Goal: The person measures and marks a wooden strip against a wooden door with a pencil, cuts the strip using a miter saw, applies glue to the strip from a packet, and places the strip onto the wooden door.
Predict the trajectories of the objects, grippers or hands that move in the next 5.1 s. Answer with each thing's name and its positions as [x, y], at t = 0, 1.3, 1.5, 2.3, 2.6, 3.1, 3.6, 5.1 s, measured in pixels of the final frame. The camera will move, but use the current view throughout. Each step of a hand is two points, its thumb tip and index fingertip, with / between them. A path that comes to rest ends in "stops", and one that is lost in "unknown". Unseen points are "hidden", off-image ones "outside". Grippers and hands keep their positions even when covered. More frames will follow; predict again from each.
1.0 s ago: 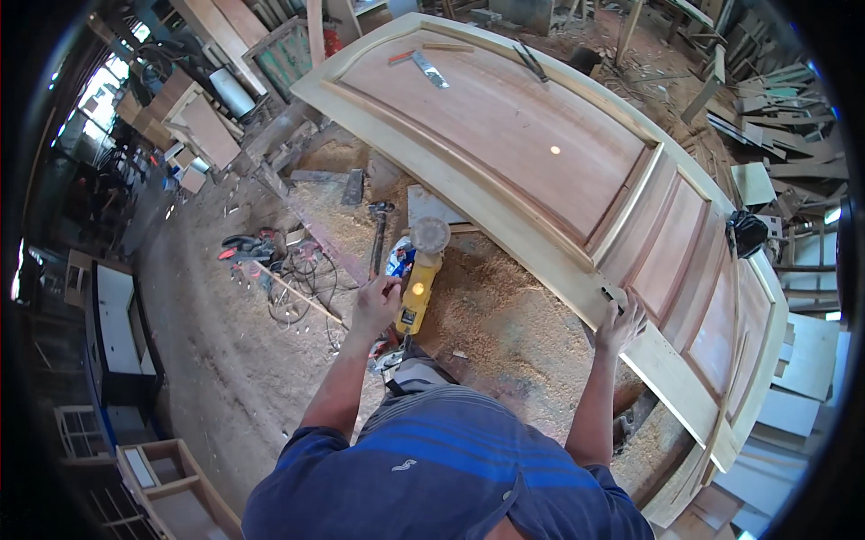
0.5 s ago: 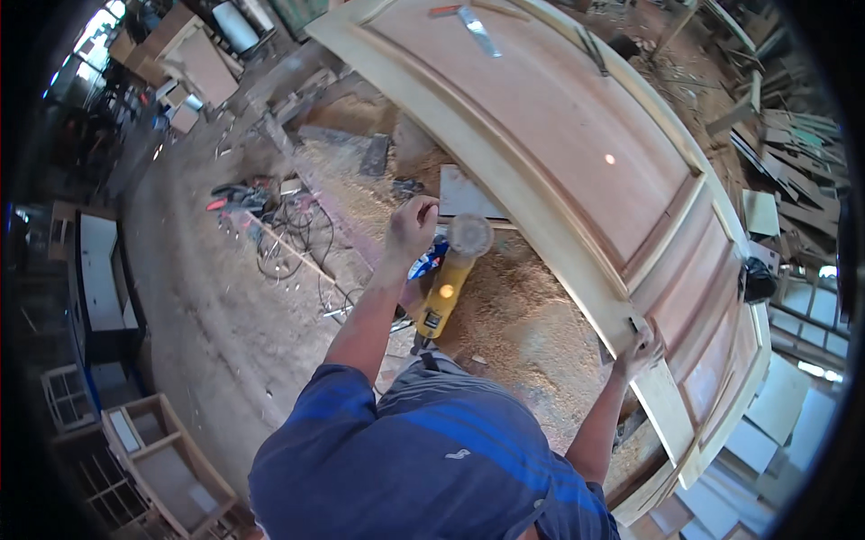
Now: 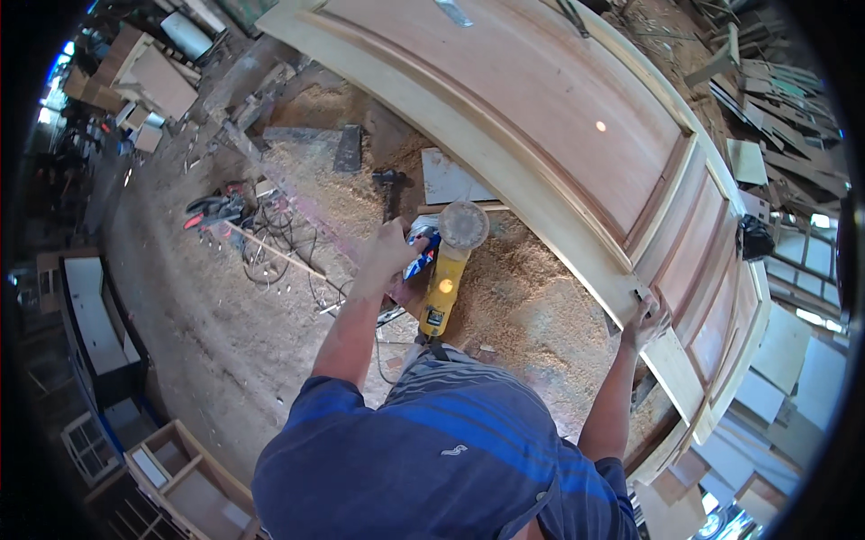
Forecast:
mitered wooden strip: [668, 200] [676, 199] [652, 180] [699, 272] [694, 297] [709, 318] [706, 335] [749, 330]
blue and white glue packet: [422, 248] [625, 404] [620, 412] [742, 406] [771, 440] [741, 488] [737, 497] [721, 477]
left hand: [422, 241]/[405, 229] [661, 241]/[655, 227] [649, 204]/[640, 194] [610, 329]/[621, 321] [589, 355]/[605, 344] [595, 371]/[612, 354] [594, 378]/[608, 361] [643, 387]/[658, 365]
right hand: [649, 296]/[661, 290] [633, 406]/[639, 395] [627, 412]/[632, 403] [732, 401]/[746, 390] [758, 431]/[785, 417] [765, 471]/[769, 440] [765, 481]/[762, 455] [748, 453]/[724, 440]

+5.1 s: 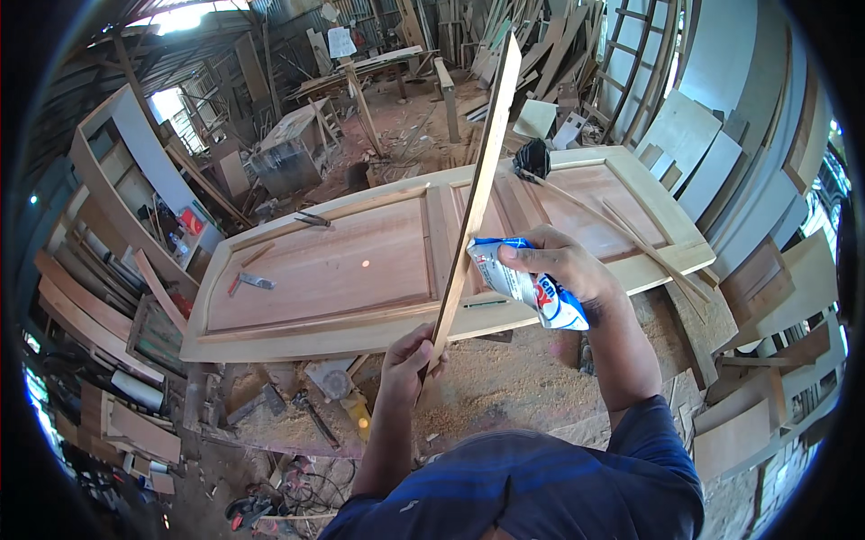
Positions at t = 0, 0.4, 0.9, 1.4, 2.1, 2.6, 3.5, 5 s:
mitered wooden strip: [472, 223] [478, 224] [431, 224] [404, 226] [432, 234] [452, 241] [469, 249] [416, 304]
blue and white glue packet: [527, 282] [545, 249] [532, 299] [496, 381] [497, 350] [506, 306] [540, 238] [532, 362]
left hand: [424, 345]/[441, 324] [425, 349]/[442, 328] [415, 322]/[434, 303] [393, 251]/[406, 225] [416, 274]/[434, 250] [434, 304]/[453, 282] [435, 345]/[454, 327] [419, 338]/[415, 327]
right hand: [499, 246]/[499, 276] [519, 202]/[512, 233] [508, 267]/[504, 290] [467, 369]/[470, 379] [466, 335]/[456, 340] [476, 276]/[476, 299] [520, 193]/[511, 215] [528, 374]/[542, 345]

